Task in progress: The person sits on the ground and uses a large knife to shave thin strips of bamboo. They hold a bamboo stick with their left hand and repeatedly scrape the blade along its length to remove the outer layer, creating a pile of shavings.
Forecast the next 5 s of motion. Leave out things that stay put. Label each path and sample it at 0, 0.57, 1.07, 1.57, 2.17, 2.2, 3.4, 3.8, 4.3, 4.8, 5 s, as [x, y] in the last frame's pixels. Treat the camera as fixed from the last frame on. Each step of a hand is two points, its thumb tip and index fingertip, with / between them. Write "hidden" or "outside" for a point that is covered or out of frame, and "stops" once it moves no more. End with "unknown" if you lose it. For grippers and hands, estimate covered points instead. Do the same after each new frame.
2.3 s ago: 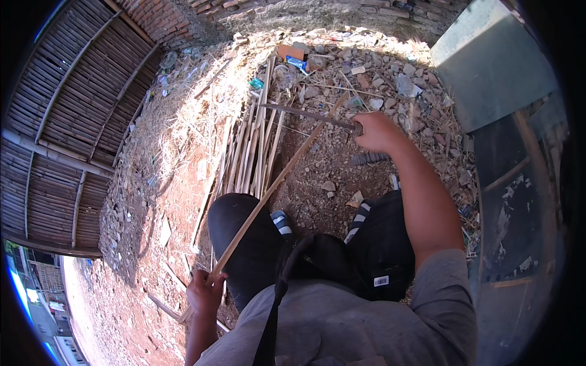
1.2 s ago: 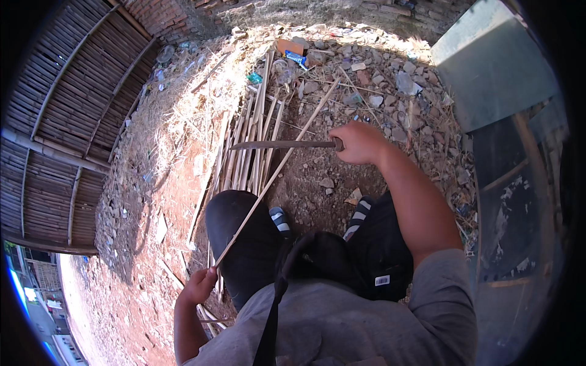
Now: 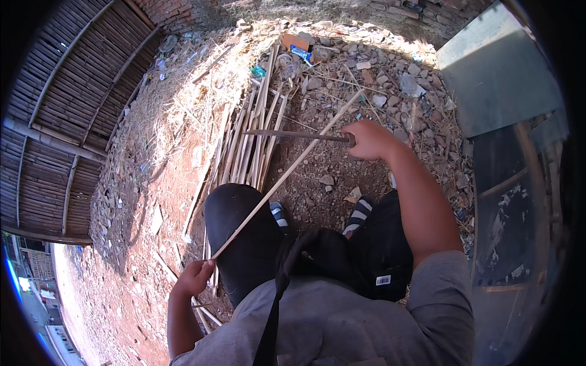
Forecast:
large machete knife: [307, 135] [328, 109] [343, 107] [321, 109] [368, 100] [373, 100] [296, 147] [288, 155] [310, 113] [308, 106] [285, 157]
long bamboo strip: [287, 175] [287, 176] [291, 178] [288, 175] [290, 176] [289, 176] [287, 172] [284, 172] [279, 169] [275, 167] [279, 172]
right hand: [355, 145]/[348, 130] [363, 141]/[361, 128] [360, 135]/[366, 123] [355, 143]/[357, 125] [380, 127]/[379, 113] [382, 126]/[382, 113] [347, 159]/[344, 143] [339, 157]/[333, 147] [348, 144]/[344, 135] [345, 145]/[346, 129] [339, 158]/[334, 145]

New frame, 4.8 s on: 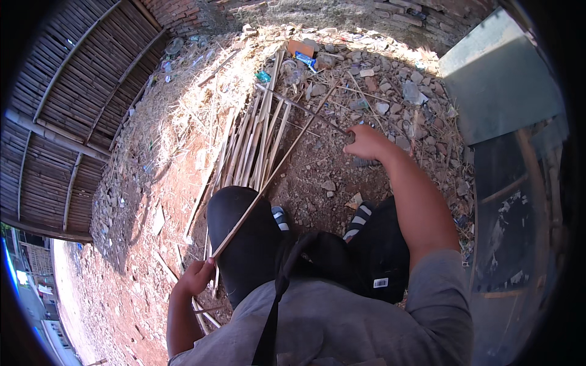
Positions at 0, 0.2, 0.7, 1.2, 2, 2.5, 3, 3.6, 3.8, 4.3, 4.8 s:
large machete knife: [309, 112] [287, 162] [309, 134] [313, 113] [315, 117] [316, 120] [290, 154] [334, 107] [322, 105] [307, 125] [312, 109]
right hand: [346, 151]/[347, 135] [340, 163]/[335, 150] [345, 158]/[343, 143] [348, 149]/[347, 133] [349, 150]/[346, 135] [353, 148]/[349, 135] [343, 158]/[338, 145] [354, 144]/[357, 128] [355, 139]/[357, 127] [347, 147]/[350, 136] [346, 145]/[352, 137]

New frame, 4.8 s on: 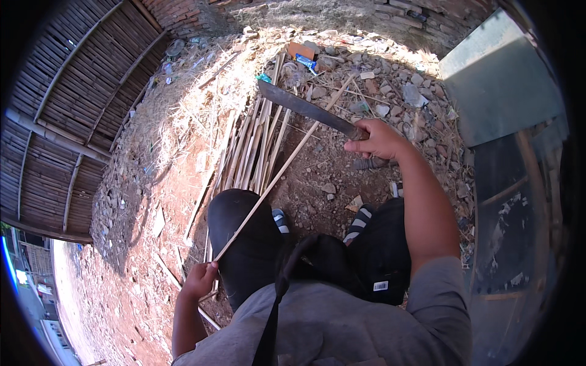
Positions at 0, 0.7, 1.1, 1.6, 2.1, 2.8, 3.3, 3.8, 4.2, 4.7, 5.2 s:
large machete knife: [313, 112] [318, 106] [315, 111] [313, 108] [311, 118] [290, 157] [285, 166] [283, 163] [283, 153] [275, 148] [267, 175]
long bamboo strip: [283, 168] [285, 171] [284, 171] [281, 168] [285, 170] [289, 166] [285, 176] [282, 170] [278, 169] [270, 165] [273, 166]
right hand: [347, 148]/[353, 140] [351, 135]/[359, 127] [353, 141]/[358, 132] [350, 146]/[354, 137] [350, 148]/[353, 137] [336, 169]/[345, 158] [333, 169]/[334, 160] [327, 172]/[328, 166] [326, 169]/[326, 160] [324, 167]/[323, 158] [319, 170]/[317, 161]

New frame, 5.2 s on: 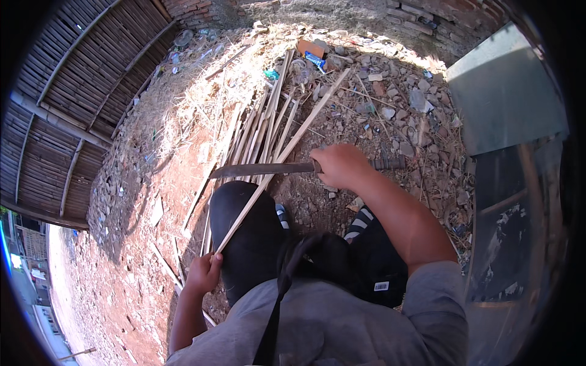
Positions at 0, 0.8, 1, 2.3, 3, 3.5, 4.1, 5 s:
large machete knife: [275, 168] [282, 156] [317, 113] [306, 128] [283, 175] [291, 166] [328, 106] [339, 106]
right hand: [327, 168]/[325, 158] [335, 163]/[334, 154] [350, 146]/[350, 140] [345, 151]/[345, 145] [337, 167]/[335, 157] [344, 162]/[342, 154] [361, 141]/[363, 135] [370, 138]/[370, 131]

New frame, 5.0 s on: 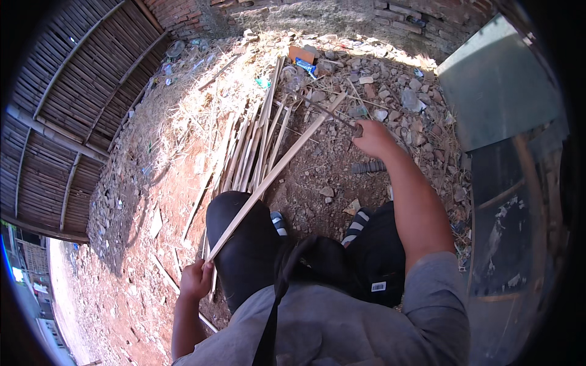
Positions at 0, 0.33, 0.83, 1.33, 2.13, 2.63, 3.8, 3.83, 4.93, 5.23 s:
large machete knife: [325, 112] [294, 157] [337, 104] [391, 78] [372, 82] [387, 89] [304, 129] [300, 135] [332, 116] [336, 109]
long bamboo strip: [274, 174] [277, 176] [273, 173] [289, 178] [288, 181] [259, 171] [281, 177] stops
left hand: [210, 262]/[206, 270] [207, 263]/[201, 272] [204, 265]/[201, 273] [207, 267]/[201, 275] [209, 268]/[203, 275] [194, 275]/[195, 282] [213, 271]/[209, 272] [214, 271]/[209, 272] [208, 264]/[203, 272] [208, 262]/[204, 270]
right hand: [357, 141]/[358, 134] [346, 155]/[343, 147] [366, 135]/[369, 122] [369, 103]/[369, 110] [360, 120]/[366, 116] [382, 122]/[390, 121] [340, 155]/[345, 142] [339, 158]/[344, 144] [356, 146]/[358, 131] [361, 142]/[361, 130]

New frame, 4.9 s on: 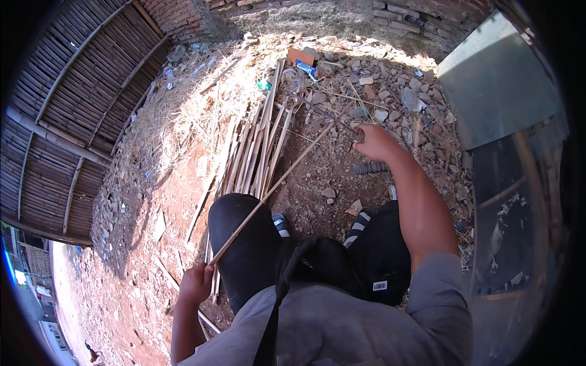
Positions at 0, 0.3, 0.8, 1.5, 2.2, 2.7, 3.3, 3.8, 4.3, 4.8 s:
large machete knife: [331, 117] [335, 110] [331, 113] [331, 122] [340, 99] [328, 112] [300, 142] [301, 143] [313, 117] [310, 121]
long bamboo strip: [280, 180] [281, 179] [277, 177] [269, 178] [278, 179] [277, 180] [273, 178] [277, 181] stops
right hand: [356, 146]/[357, 132] [361, 142]/[360, 130] [362, 140]/[362, 129] [363, 146]/[366, 134] [359, 134]/[364, 126] [354, 141]/[356, 132] [347, 154]/[344, 142] [348, 157]/[347, 147] [349, 151]/[348, 139] [350, 151]/[348, 142]

